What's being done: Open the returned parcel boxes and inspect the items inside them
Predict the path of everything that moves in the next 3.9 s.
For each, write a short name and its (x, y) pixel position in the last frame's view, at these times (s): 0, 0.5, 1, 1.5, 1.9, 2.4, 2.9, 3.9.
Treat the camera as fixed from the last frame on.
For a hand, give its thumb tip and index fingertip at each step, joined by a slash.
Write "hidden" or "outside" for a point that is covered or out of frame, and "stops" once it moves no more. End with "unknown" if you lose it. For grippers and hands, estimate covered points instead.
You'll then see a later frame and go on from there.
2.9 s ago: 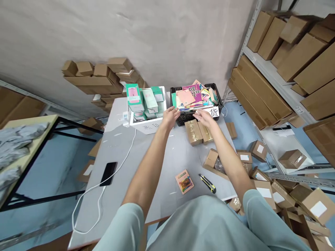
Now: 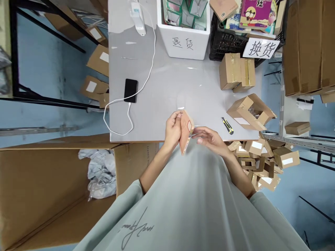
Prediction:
small pink book: (186, 131) (200, 120) (204, 119) (203, 123) (207, 122) (195, 115) (204, 115) (237, 63)
left hand: (182, 112)/(187, 113) (192, 119)/(190, 114) (197, 123)/(192, 125) (195, 119)/(193, 116) (202, 120)/(197, 108) (190, 111)/(187, 103) (196, 114)/(196, 108) (232, 73)/(224, 71)
right hand: (196, 139)/(193, 131) (209, 121)/(204, 120) (208, 122)/(210, 121) (211, 116)/(209, 115) (201, 119)/(192, 126) (206, 119)/(202, 117) (210, 116)/(205, 113) (251, 69)/(242, 74)

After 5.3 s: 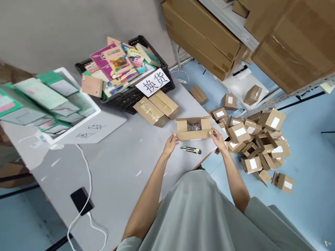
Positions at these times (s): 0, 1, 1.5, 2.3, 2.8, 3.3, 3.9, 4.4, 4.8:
opened long cardboard box: (193, 129) (236, 167) (255, 172) (312, 150) hidden hidden hidden hidden hidden
small taped box with blue-marked label: (165, 104) (165, 104) (165, 104) (165, 104) (165, 104) (165, 104) (166, 102) (173, 108) (176, 133)
left hand: (176, 132)/(179, 134) (221, 163)/(226, 158) (245, 173)/(249, 164) (286, 147)/(289, 142) (225, 161)/(224, 157) (168, 173)/(169, 167) (165, 129)/(164, 124) (174, 129)/(172, 125) (176, 146)/(174, 141)
right hand: (210, 132)/(208, 128) (251, 189)/(259, 176) (269, 195)/(273, 185) (310, 171)/(303, 166) (247, 150)/(244, 148) (193, 141)/(194, 136) (166, 117)/(173, 105) (175, 122)/(179, 112) (177, 147)/(182, 138)

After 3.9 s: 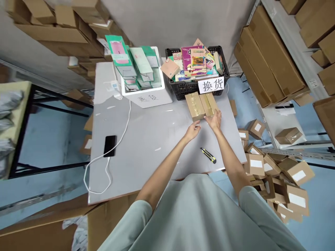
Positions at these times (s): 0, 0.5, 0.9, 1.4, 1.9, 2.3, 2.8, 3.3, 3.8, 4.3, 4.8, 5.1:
small taped box with blue-marked label: (209, 105) (212, 111) (205, 133) (201, 134) (213, 121) (190, 127) (182, 122) (174, 150) (174, 159) (173, 157) (175, 159) (176, 156)
left hand: (200, 126)/(200, 121) (205, 129)/(204, 125) (200, 144)/(198, 139) (196, 147)/(196, 139) unknown
right hand: (204, 117)/(214, 110) (208, 123)/(216, 117) (199, 146)/(208, 140) (194, 147)/(203, 141) (210, 135)/(215, 131) (189, 140)/(195, 134) (181, 136)/(185, 128) (178, 160)/(182, 150) (179, 158)/(183, 156) (177, 160)/(182, 158) (186, 160)/(187, 155) (188, 158)/(187, 151)

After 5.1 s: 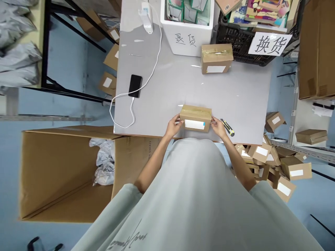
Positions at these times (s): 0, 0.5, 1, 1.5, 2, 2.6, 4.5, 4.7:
small taped box with blue-marked label: (195, 118) (196, 111) (197, 119) (201, 119) (212, 119) (198, 115) (207, 122) (199, 118)
left hand: (183, 122)/(182, 114) (188, 125)/(184, 112) (184, 120)/(183, 116) (187, 122)/(187, 119) (203, 132)/(200, 110) (195, 129)/(184, 109) (197, 124)/(197, 121) (191, 122)/(190, 118)
right hand: (209, 122)/(209, 116) (202, 124)/(206, 113) (211, 119)/(212, 118) (215, 118)/(213, 117) (227, 117)/(222, 120) (209, 115)/(207, 115) unknown

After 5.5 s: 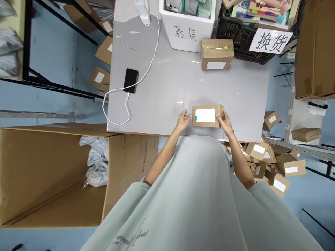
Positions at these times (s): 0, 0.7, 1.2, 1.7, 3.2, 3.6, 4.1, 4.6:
small taped box with blue-marked label: (207, 116) (198, 116) (198, 116) (200, 117) (198, 116) (200, 117) (196, 117) (187, 117)
yellow and black utility knife: (228, 126) (228, 126) (225, 122) (206, 118) (192, 116) (230, 114) (216, 121) (210, 122)
left hand: (193, 116)/(192, 111) (186, 118)/(184, 114) (187, 121)/(185, 117) (188, 124)/(186, 118) (190, 121)/(188, 114) (189, 122)/(187, 114) (203, 120)/(202, 109) (192, 118)/(190, 109)
right hand: (216, 115)/(220, 110) (210, 121)/(208, 115) (224, 123)/(225, 123) (207, 119)/(205, 116) (198, 116)/(197, 118) (231, 115)/(230, 115) (213, 116)/(212, 118) (206, 121)/(204, 120)

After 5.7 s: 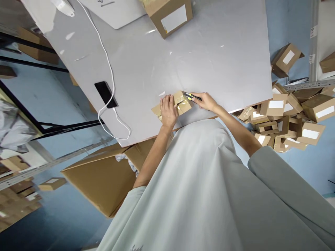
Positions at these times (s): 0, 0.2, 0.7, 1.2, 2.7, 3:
small taped box with blue-marked label: (173, 106) (173, 106) (174, 107) (173, 107) (174, 110) (176, 116)
yellow and black utility knife: (192, 97) (194, 100) (198, 105) (202, 105) (197, 111) (197, 105)
left hand: (177, 103)/(173, 95) (177, 103)/(173, 95) (176, 104)/(174, 96) (181, 106)/(182, 103) (161, 100)/(159, 97) (163, 118)/(155, 113)
right hand: (190, 99)/(188, 96) (193, 102)/(189, 100) (198, 108)/(194, 106) (203, 107)/(198, 104) (190, 109)/(192, 106) (188, 101)/(193, 100)

